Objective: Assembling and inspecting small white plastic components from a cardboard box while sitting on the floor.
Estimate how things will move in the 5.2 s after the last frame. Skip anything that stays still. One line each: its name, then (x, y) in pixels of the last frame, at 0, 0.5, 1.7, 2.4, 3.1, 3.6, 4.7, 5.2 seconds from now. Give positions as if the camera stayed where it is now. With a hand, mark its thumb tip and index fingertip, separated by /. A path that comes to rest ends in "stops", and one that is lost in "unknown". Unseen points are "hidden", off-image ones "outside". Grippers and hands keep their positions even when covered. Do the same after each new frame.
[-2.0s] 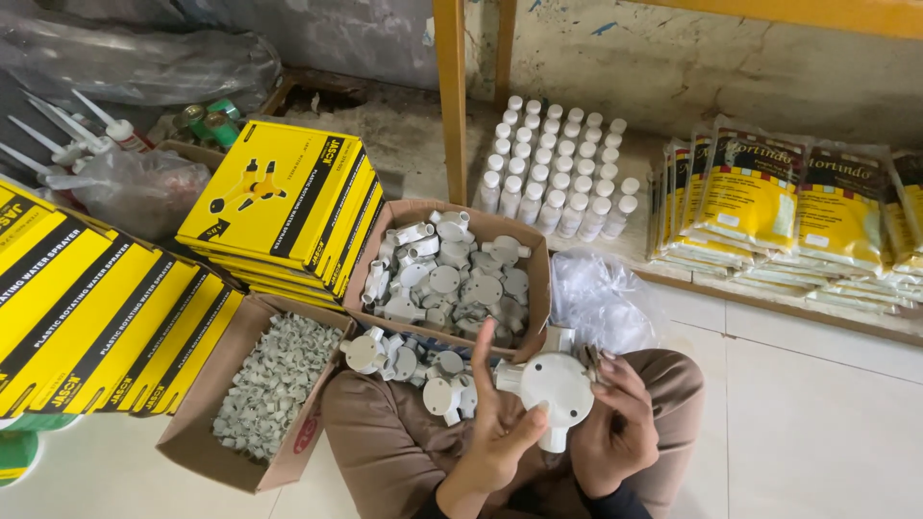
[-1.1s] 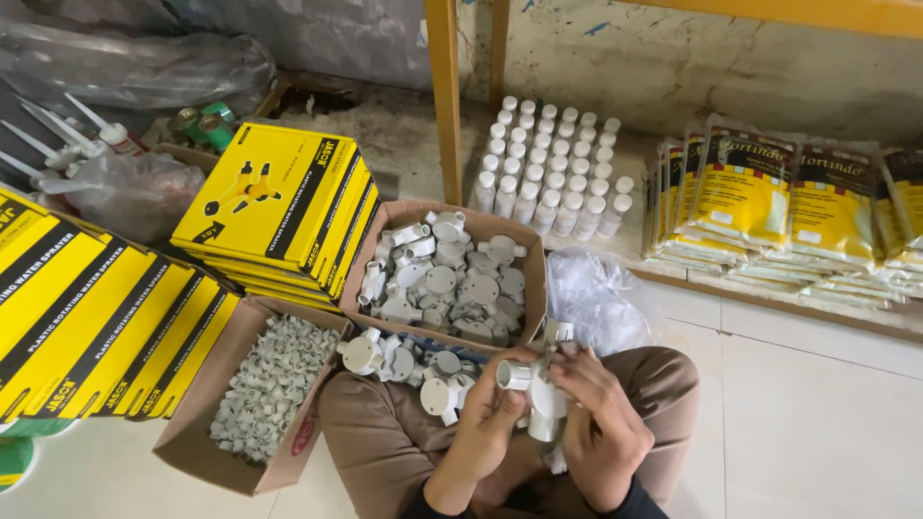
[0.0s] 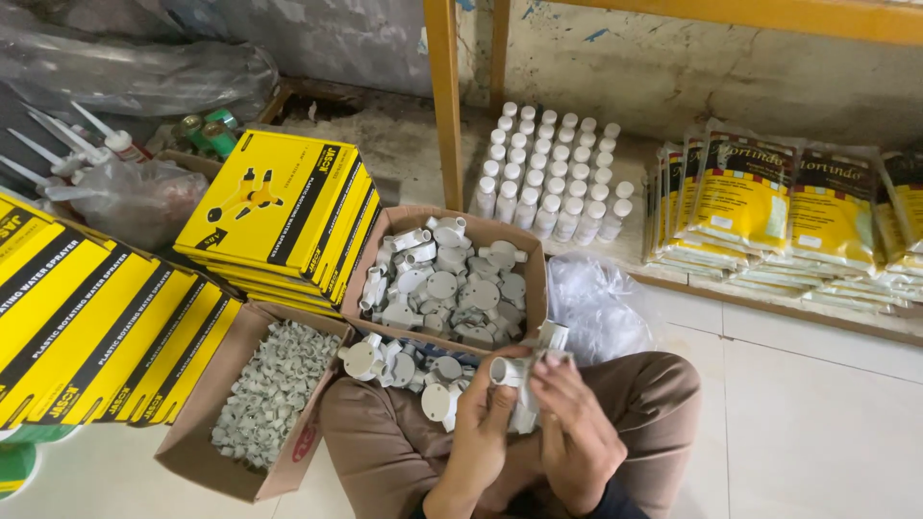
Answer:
white round three-way junction box: (528, 382) (547, 393) (535, 401) (515, 354) (523, 383) (525, 379) (532, 394) (533, 396)
grey-beige wiping cloth: (555, 369) (580, 362) (564, 424) (518, 408) (572, 391) (546, 419) (547, 367) (598, 393)
left hand: (513, 383)/(529, 356) (528, 395)/(550, 360) (555, 420)/(531, 366) (519, 359)/(499, 320) (543, 395)/(489, 347) (531, 389)/(538, 341) (525, 412)/(518, 363) (552, 424)/(510, 376)
right hand: (534, 396)/(535, 381) (570, 392)/(563, 382) (552, 421)/(552, 415) (511, 422)/(527, 384) (575, 379)/(581, 362) (576, 396)/(574, 392) (557, 403)/(558, 367) (580, 384)/(598, 382)

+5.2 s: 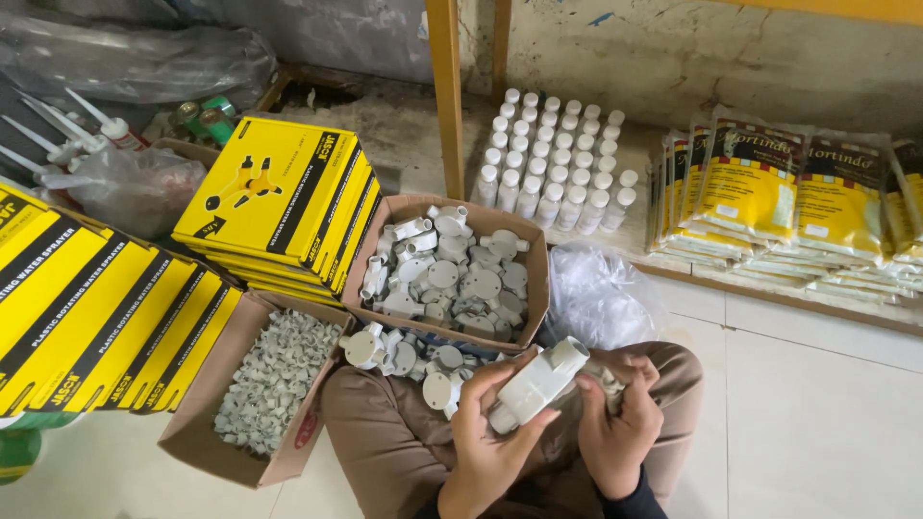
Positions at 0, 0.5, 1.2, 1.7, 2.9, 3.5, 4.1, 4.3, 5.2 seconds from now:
white round three-way junction box: (537, 386) (524, 389) (525, 376) (523, 386) (501, 397) (496, 399) (493, 388) (501, 395) (498, 396)
grey-beige wiping cloth: (601, 383) (557, 395) (558, 394) (556, 405) (537, 399) (531, 410) (522, 424) (517, 431) (529, 423)
left hand: (555, 414)/(513, 366) (537, 395)/(504, 366) (533, 377)/(487, 360) (533, 385)/(491, 382) (494, 410)/(499, 364) (451, 380)/(481, 342) (453, 356)/(469, 337) (465, 368)/(478, 345) (466, 360)/(475, 341)
right hand: (583, 374)/(602, 373) (570, 393)/(550, 358) (559, 381)/(549, 356) (565, 391)/(554, 368) (539, 409)/(527, 374) (527, 465)/(504, 443) (528, 465)/(511, 451) (516, 414)/(519, 402) (520, 412)/(522, 401)

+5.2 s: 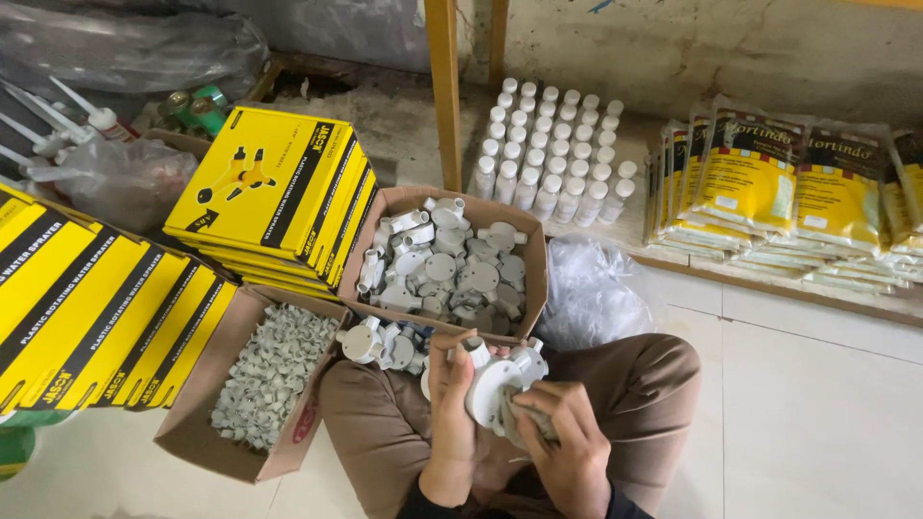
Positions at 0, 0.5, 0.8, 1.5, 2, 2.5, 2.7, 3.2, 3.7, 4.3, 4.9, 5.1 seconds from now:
white round three-way junction box: (496, 391) (496, 393) (500, 391) (486, 369) (470, 394) (450, 372) (462, 367) (439, 359) hidden hidden hidden hidden
white round three-way junction box: hidden hidden hidden hidden hidden hidden hidden hidden hidden (490, 261) (496, 293) (523, 327)
grey-beige wiping cloth: (528, 418) (534, 405) (543, 402) (523, 437) (496, 464) (477, 442) (483, 452) (523, 452) (532, 354) (516, 337) (539, 383) (578, 390)
left hand: (464, 354)/(473, 336) (472, 354)/(477, 339) (482, 355)/(487, 340) (442, 333)/(468, 319) (450, 377)/(448, 363) (440, 361)/(427, 352) (463, 362)/(447, 345) (436, 352)/(428, 336) (464, 279)/(467, 269) (472, 274)/(476, 257) (465, 288)/(482, 267) (476, 318)/(512, 294)
right hand: (519, 407)/(521, 396) (519, 383)/(521, 375) (527, 382)/(531, 373) (542, 399)/(525, 389) (482, 416)/(477, 425) (463, 394)/(468, 415) (473, 391)/(462, 415) (502, 428)/(499, 449) (520, 289)/(508, 282) (508, 311)/(500, 275) (551, 315)/(527, 361) (640, 321)/(606, 356)

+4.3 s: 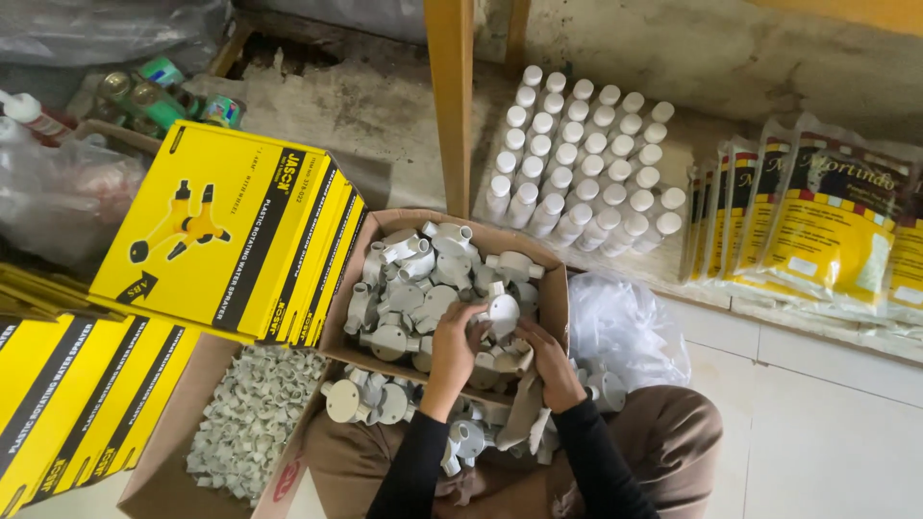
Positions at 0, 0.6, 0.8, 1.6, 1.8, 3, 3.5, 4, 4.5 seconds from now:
white round three-way junction box: (500, 313) (518, 467) (553, 510) outside outside outside outside outside outside
grey-beige wiping cloth: (528, 409) outside outside outside outside outside outside outside outside
left hand: (478, 327)/(484, 307) (477, 466)/(500, 423) (490, 503)/(538, 454) outside outside outside/(548, 504) outside/(563, 515) outside/(524, 500) outside
right hand: (520, 373)/(511, 330) (587, 478)/outside outside outside outside outside outside outside outside

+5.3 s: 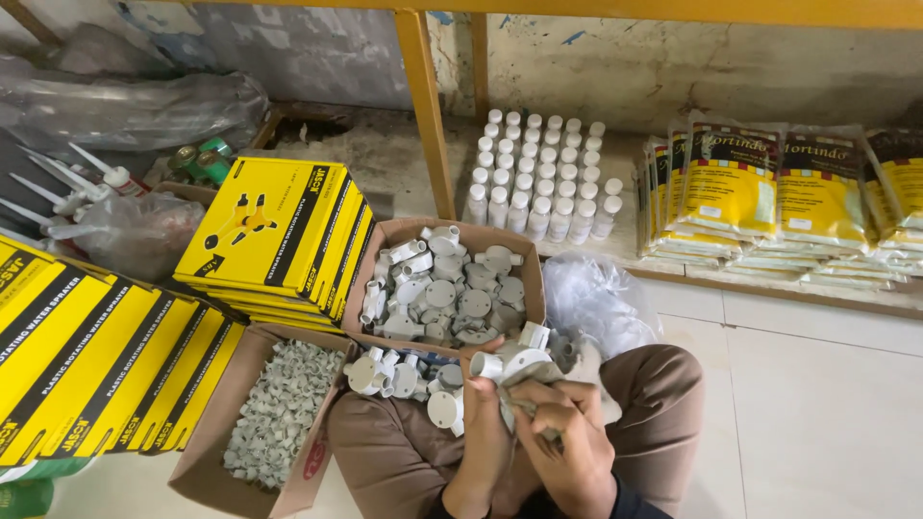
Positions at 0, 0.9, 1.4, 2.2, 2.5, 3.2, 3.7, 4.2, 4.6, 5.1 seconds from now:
white round three-way junction box: (516, 375) (512, 378) (522, 389) (525, 381) (528, 385) (517, 388) (513, 369) (518, 384) (520, 395) (524, 394)
grey-beige wiping cloth: (570, 386) (549, 406) (555, 410) (569, 403) (562, 389) (558, 390) (549, 397) (547, 405) (561, 404) (564, 397)
left hand: (468, 381)/(504, 342) (461, 392)/(483, 345) (484, 397)/(507, 351) (513, 369)/(480, 320) (503, 370)/(524, 342) (497, 370)/(516, 358) (484, 353)/(504, 339) (489, 369)/(540, 348) (488, 382)/(524, 354) (503, 373)/(534, 363)
right hand: (509, 405)/(542, 432) (539, 405)/(566, 445) (557, 381)/(577, 404) (592, 394)/(606, 398) (555, 404)/(551, 399) (540, 408)/(529, 403) (524, 428)/(508, 420) (541, 413)/(538, 412) (546, 386)/(542, 374) (543, 397)/(559, 392)

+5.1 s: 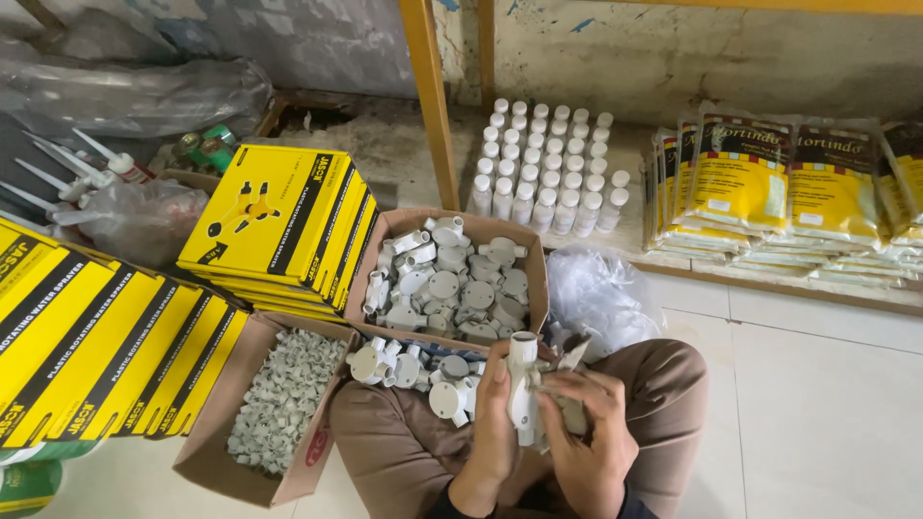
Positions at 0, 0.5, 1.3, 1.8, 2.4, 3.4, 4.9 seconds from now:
white round three-way junction box: (524, 388) (514, 387) (503, 389) (505, 385) (532, 394) (520, 406) (521, 393)
grey-beige wiping cloth: (564, 392) (551, 406) (551, 402) (542, 413) (561, 404) (569, 411) (553, 411)
left hand: (502, 366)/(534, 357) (479, 363)/(517, 343) (470, 369)/(504, 345) (468, 355)/(507, 337) (511, 368)/(543, 369) (489, 385)/(520, 376) (492, 370)/(530, 364)
right hand: (542, 392)/(558, 387) (522, 422)/(546, 431) (531, 413)/(551, 423) (518, 430)/(543, 440) (538, 418)/(561, 441) (554, 388)/(576, 409) (513, 423)/(534, 441)

